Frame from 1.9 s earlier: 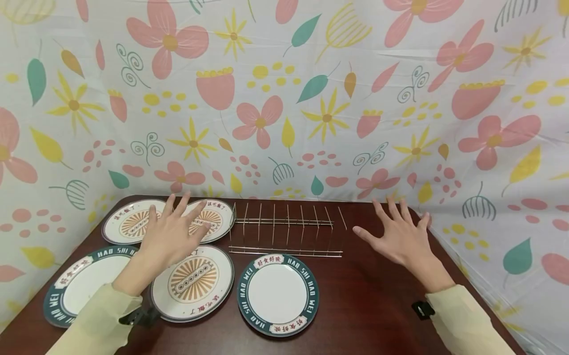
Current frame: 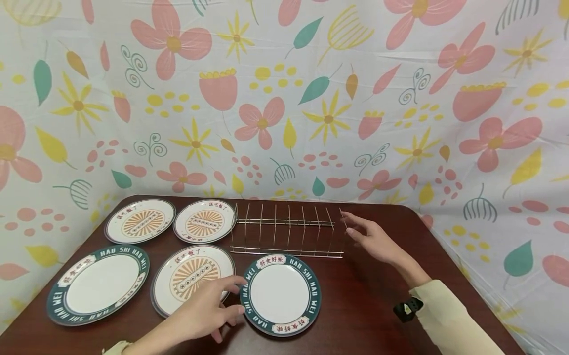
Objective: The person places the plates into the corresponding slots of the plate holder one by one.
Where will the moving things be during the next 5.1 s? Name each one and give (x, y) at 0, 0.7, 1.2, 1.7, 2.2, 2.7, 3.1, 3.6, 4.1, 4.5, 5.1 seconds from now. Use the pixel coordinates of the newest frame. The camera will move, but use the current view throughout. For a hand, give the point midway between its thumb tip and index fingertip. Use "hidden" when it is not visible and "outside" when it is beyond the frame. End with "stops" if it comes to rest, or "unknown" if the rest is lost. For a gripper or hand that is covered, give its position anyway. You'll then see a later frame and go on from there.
teal-rimmed white plate: (281, 294) (288, 291) (290, 291) (292, 291) (292, 293) (292, 292) (290, 291) (272, 255) (241, 215) (224, 204) (218, 199)
left hand: (258, 297) (265, 291) (267, 286) (267, 279) (270, 280) (275, 266) (276, 266) (254, 241) (221, 210) (208, 200) (205, 194)

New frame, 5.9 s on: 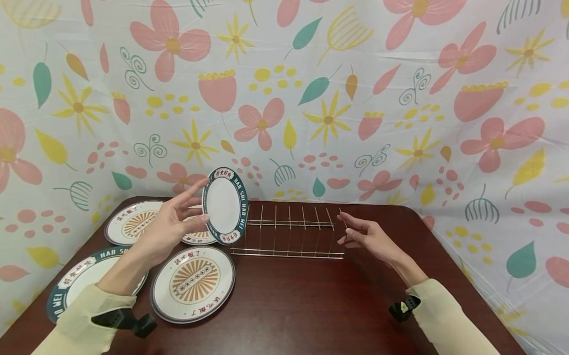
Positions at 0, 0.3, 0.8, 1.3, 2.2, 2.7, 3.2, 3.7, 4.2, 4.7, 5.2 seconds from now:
teal-rimmed white plate: (225, 205) (228, 206) (234, 211) (237, 214) stops
left hand: (217, 198) (222, 198) (233, 199) (238, 200) (242, 202) (242, 202) (243, 201) (243, 201) (243, 201) (238, 202) (207, 226)

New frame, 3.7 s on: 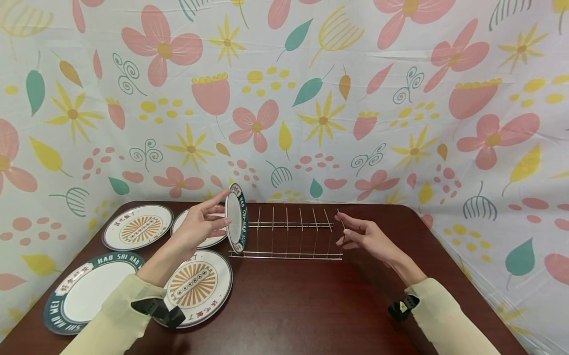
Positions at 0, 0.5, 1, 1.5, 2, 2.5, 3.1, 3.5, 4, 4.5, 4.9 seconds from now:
orange sunburst plate: (192, 288) (192, 288) (192, 288) (192, 288) (190, 289) (209, 296) (229, 302) (229, 301) (235, 304) (246, 319) (253, 310)
left hand: (239, 203) (238, 204) (234, 205) (203, 229) (190, 257) (198, 266) (214, 282) (214, 277) (218, 279) (233, 288) (241, 279)

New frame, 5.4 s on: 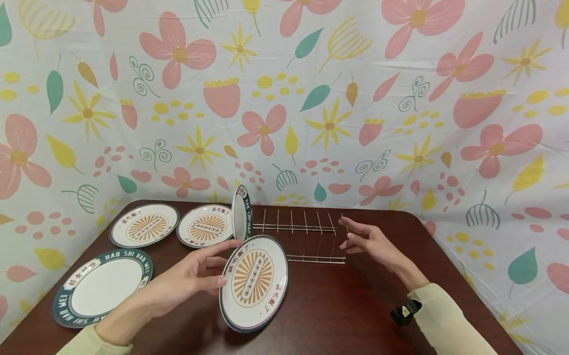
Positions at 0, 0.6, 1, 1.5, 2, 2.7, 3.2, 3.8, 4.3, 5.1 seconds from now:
orange sunburst plate: (253, 283) (241, 249) (237, 232) (242, 228) (251, 234) (254, 233) (253, 229) (254, 227) (253, 224) (255, 220)
left hand: (245, 260) (233, 236) (229, 221) (240, 216) (255, 223) (259, 224) (260, 224) (260, 220) stops

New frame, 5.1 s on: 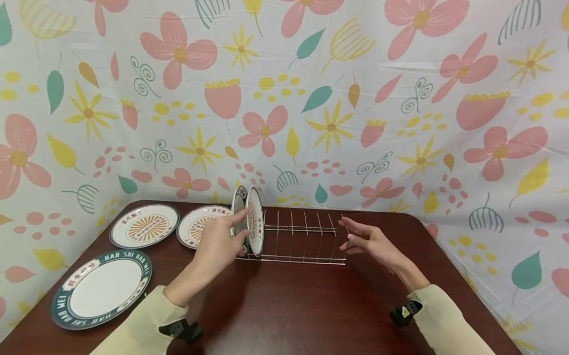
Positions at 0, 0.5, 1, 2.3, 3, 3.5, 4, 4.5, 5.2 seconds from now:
teal-rimmed white plate: (102, 288) (102, 288) (102, 288) (102, 288) (126, 293) (164, 298) (169, 298) (180, 302) (199, 311)
left hand: (259, 220) (256, 225) (235, 235) (106, 258) (117, 268) (147, 278) (154, 280) (162, 276) (181, 287)

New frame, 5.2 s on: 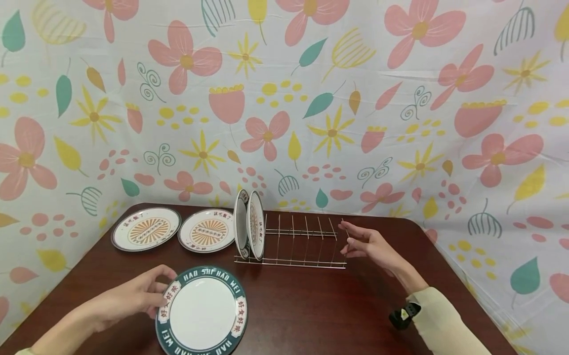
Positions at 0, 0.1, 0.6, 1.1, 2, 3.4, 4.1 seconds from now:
teal-rimmed white plate: (202, 313) (203, 314) (215, 312) (231, 305) (248, 285) (260, 249) (268, 243)
left hand: (183, 289) (185, 288) (201, 282) (218, 276) (237, 263) (258, 235) (271, 232)

